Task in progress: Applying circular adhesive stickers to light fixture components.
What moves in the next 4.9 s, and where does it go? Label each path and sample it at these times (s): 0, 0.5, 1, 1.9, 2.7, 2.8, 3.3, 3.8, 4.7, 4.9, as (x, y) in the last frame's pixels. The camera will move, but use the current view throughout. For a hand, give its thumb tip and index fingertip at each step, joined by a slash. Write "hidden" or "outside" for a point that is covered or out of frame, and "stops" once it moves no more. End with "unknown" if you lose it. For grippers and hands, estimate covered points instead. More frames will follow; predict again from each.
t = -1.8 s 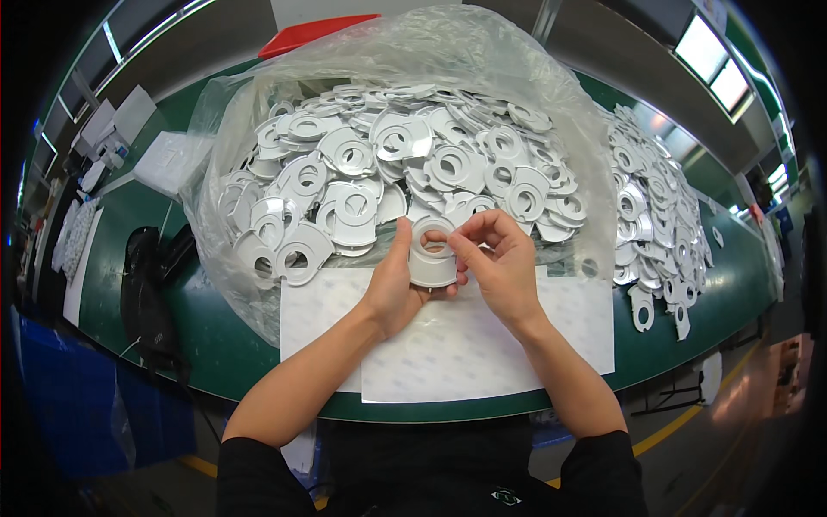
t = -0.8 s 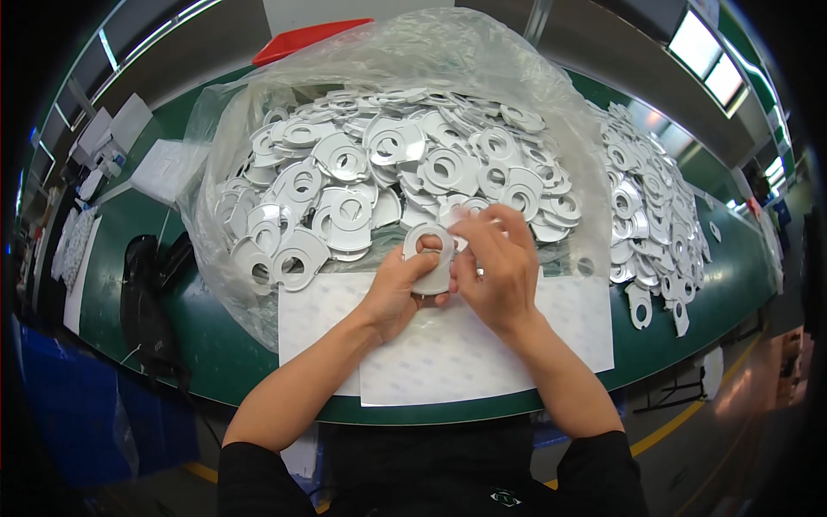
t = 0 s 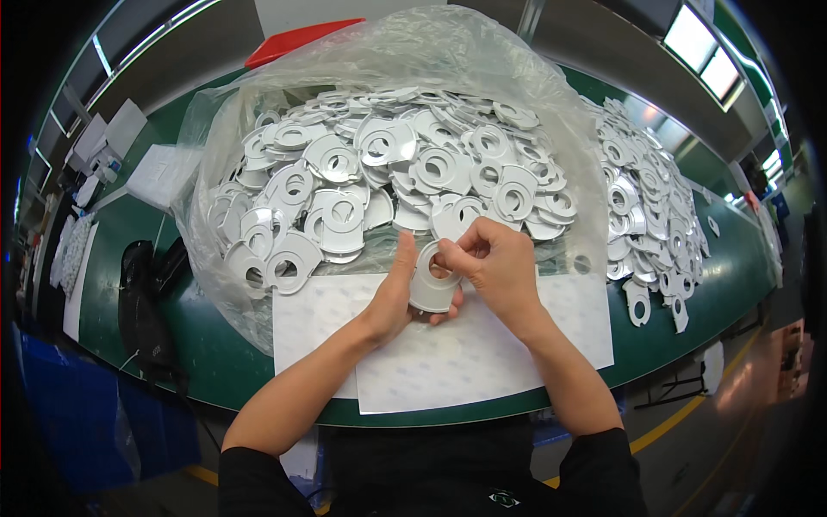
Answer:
white plastic fixture plate: (341, 220) (341, 220) (341, 220) (341, 212) (344, 240) (348, 241) (350, 243) (400, 244) (428, 269) (428, 269)
ring-shaped adhesive sticker: hidden hidden hidden hidden hidden hidden hidden (475, 220) (430, 256) (429, 256)
left hand: (399, 227)/(460, 273) (387, 220)/(447, 274) (402, 224)/(455, 272) (365, 229)/(350, 198) (350, 270)/(352, 220) (352, 278)/(357, 221) (344, 281)/(358, 228) (353, 194)/(436, 216) (396, 230)/(450, 253) (395, 230)/(451, 253)
right hand: (444, 248)/(459, 256) (451, 276)/(468, 264) (458, 245)/(469, 249) (431, 343)/(446, 324) (378, 326)/(367, 290) (379, 324)/(367, 290) (387, 335)/(388, 323) (496, 229)/(491, 231) (449, 262)/(449, 266) (449, 262)/(450, 265)

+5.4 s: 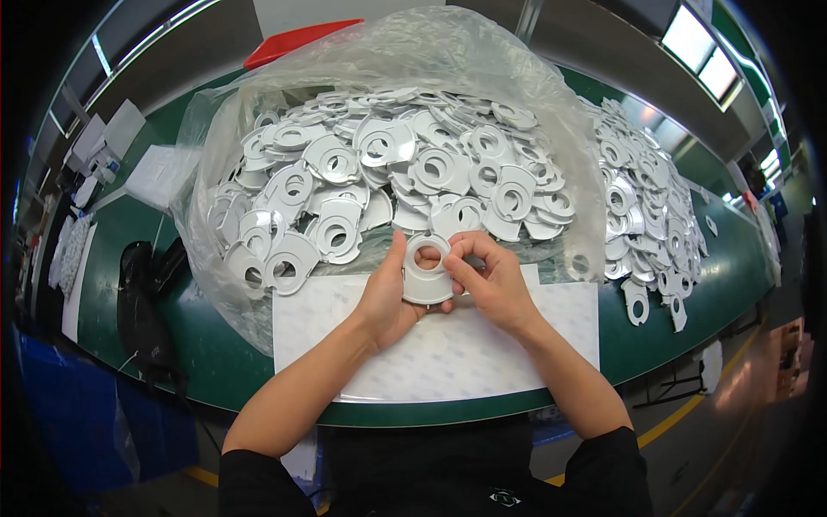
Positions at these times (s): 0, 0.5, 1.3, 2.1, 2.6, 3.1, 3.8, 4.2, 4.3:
white plastic fixture plate: (428, 270) (427, 270) (435, 275) (432, 280) (432, 283) (569, 158) hidden hidden hidden
white sticker backing sheet: (467, 344) (467, 344) (467, 344) (467, 344) (467, 344) (467, 344) (465, 339) (667, 350) (674, 370)
left hand: (395, 230)/(451, 251) (392, 231)/(444, 251) (404, 237)/(460, 263) (391, 226)/(448, 268) (395, 228)/(451, 275) (357, 213)/(427, 221) (313, 190)/(365, 185) (335, 190)/(384, 195) (344, 189)/(392, 195)
right hand: (447, 263)/(449, 265) (447, 266)/(451, 265) (457, 251)/(456, 259) (441, 280)/(476, 273) (462, 266)/(470, 273) (594, 192)/(580, 193) (580, 341)/(596, 330) (654, 422)/(655, 423) (647, 436)/(649, 440)

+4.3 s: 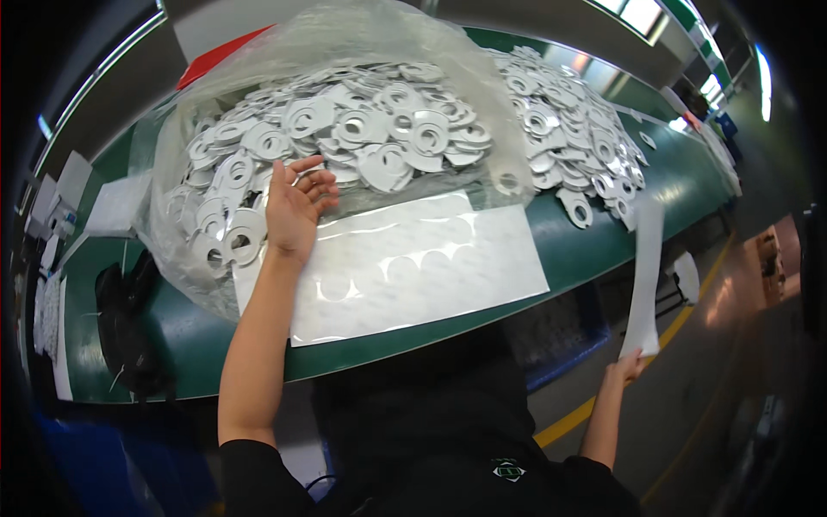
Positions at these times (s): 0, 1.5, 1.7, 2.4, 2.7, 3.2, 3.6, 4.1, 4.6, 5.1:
white plastic fixture plate: (244, 237) (244, 237) (244, 237) (244, 237) (244, 237) (244, 237) (231, 247) (380, 206) (406, 202) (396, 198)
white sticker backing sheet: (645, 278) (279, 419) (267, 420) (261, 441) (261, 441) (261, 441) (261, 441) hidden hidden hidden
glossy sheet of round stickers: (420, 275) (420, 275) (420, 275) (373, 275) (338, 279) (359, 270) stops
left hand: (281, 161)/(324, 159) (232, 414)/(225, 409) (263, 398)/(259, 398) (282, 388)/(267, 386) (312, 381)/(310, 379) (236, 255)/(208, 235) (238, 271)/(222, 253) (385, 205)/(369, 212) (372, 171)/(416, 178) (362, 178)/(402, 175)
right hand: (638, 348)/(642, 353) (437, 364)/(435, 366) (462, 367)/(456, 357) (487, 299)/(516, 248) (454, 285)/(474, 241) (446, 203)/(444, 193) (442, 219)/(440, 202) (444, 217)/(442, 205) (441, 216)/(440, 206) (441, 220)/(446, 208)

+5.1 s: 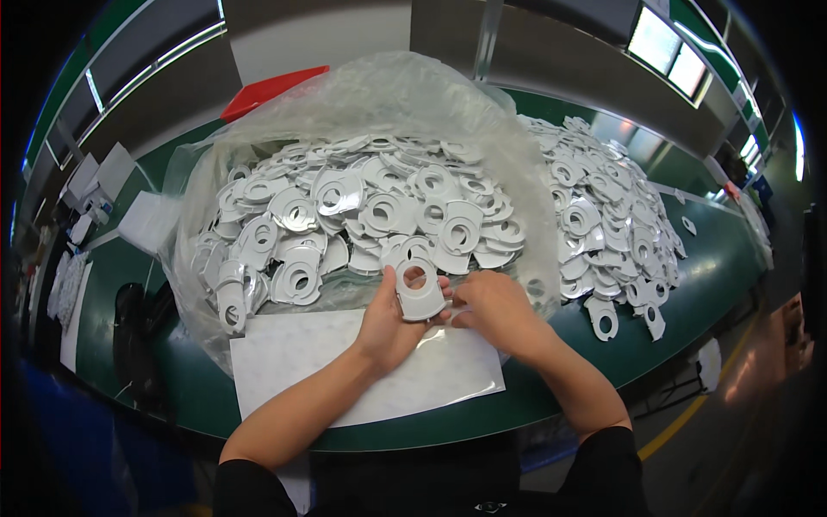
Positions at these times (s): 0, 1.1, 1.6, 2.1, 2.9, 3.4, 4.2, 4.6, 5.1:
white plastic fixture plate: (419, 288) (421, 306) (421, 298) (421, 299) (422, 299) (420, 299) (422, 300) (427, 304) (429, 305)
ring-shaped adhesive sticker: hidden (450, 243) (420, 284) (421, 287) (421, 288) (420, 286) (420, 288) (425, 291) (429, 293)
left hand: (384, 268)/(426, 271) (426, 278)/(438, 296) (389, 269)/(439, 286) (388, 269)/(442, 288) (389, 269)/(440, 289) (387, 267)/(436, 287) (423, 284)/(440, 292) (426, 292)/(444, 292) (425, 282)/(451, 296)
right hand: (459, 321)/(466, 310) (471, 242)/(461, 247) (438, 279)/(439, 283) (439, 284)/(442, 288) (438, 286)/(442, 287) (437, 286)/(441, 289) (440, 280)/(443, 272) (446, 280)/(441, 277) (445, 281)/(449, 284)

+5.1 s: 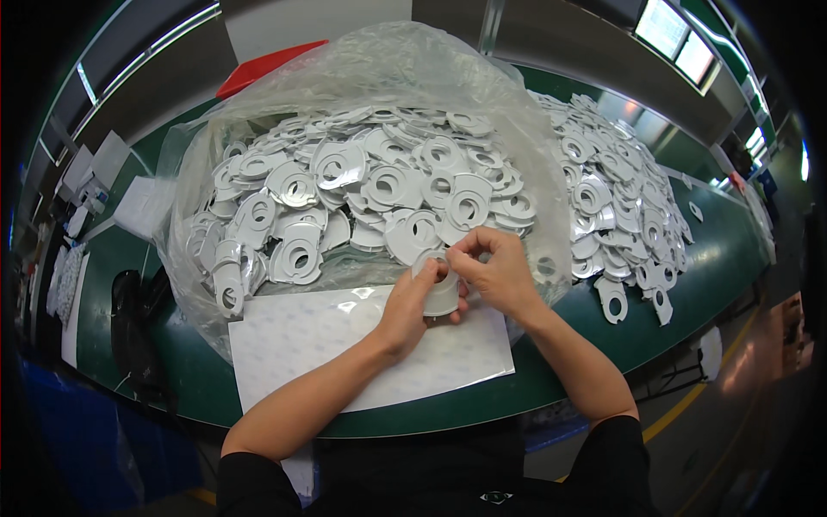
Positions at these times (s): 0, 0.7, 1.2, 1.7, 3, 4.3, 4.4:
white plastic fixture plate: (339, 165) (339, 165) (339, 165) (339, 165) (336, 162) (433, 273) (435, 274)
ring-shaped adhesive sticker: hidden hidden hidden hidden hidden (472, 235) (446, 248)
left hand: (431, 257)/(459, 272) (400, 247)/(453, 258) (395, 243)/(458, 268) (397, 239)/(452, 277) (358, 195)/(362, 183) (401, 244)/(450, 254) (403, 245)/(453, 260)
right hand: (452, 257)/(456, 259) (429, 282)/(449, 256) (446, 254)/(456, 262) (441, 281)/(475, 263) (483, 330)/(475, 311) (496, 252)/(495, 250) (469, 250)/(468, 249)

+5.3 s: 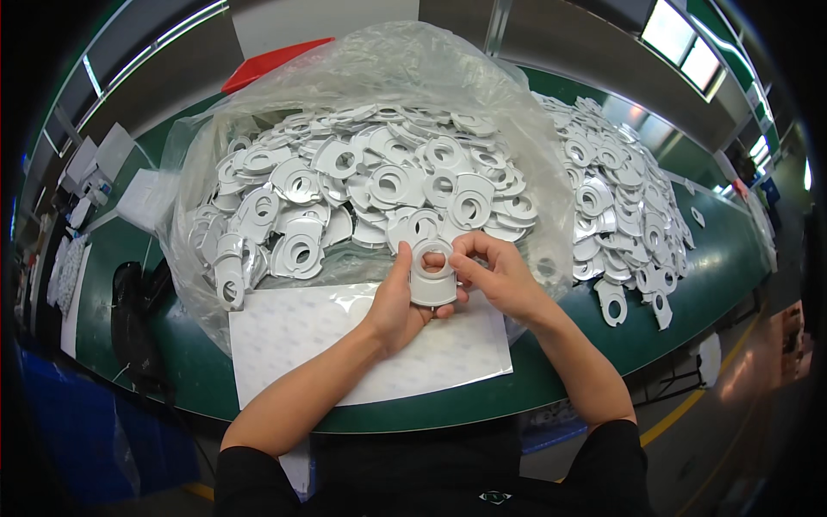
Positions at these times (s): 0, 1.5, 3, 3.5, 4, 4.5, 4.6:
white plastic fixture plate: (433, 273) (431, 274) (444, 291) (459, 268) hidden hidden hidden
white plastic fixture plate: (301, 248) (301, 248) (301, 248) (301, 248) (302, 236) (380, 230) (403, 258)
ring-shaped adhesive sticker: (434, 258) (429, 259) (449, 278) (470, 253) hidden hidden hidden
left hand: (401, 242)/(452, 261) (443, 261)/(448, 267) (405, 236)/(461, 280) (420, 236)/(457, 248) (316, 249)/(290, 235) (380, 235)/(370, 236) (407, 241)/(412, 251)
right hand: (452, 260)/(455, 265) (451, 264)/(459, 252) (465, 274)/(476, 269) (494, 230)/(495, 239) (485, 252)/(484, 238) (486, 355)/(475, 333) (487, 353)/(481, 336)

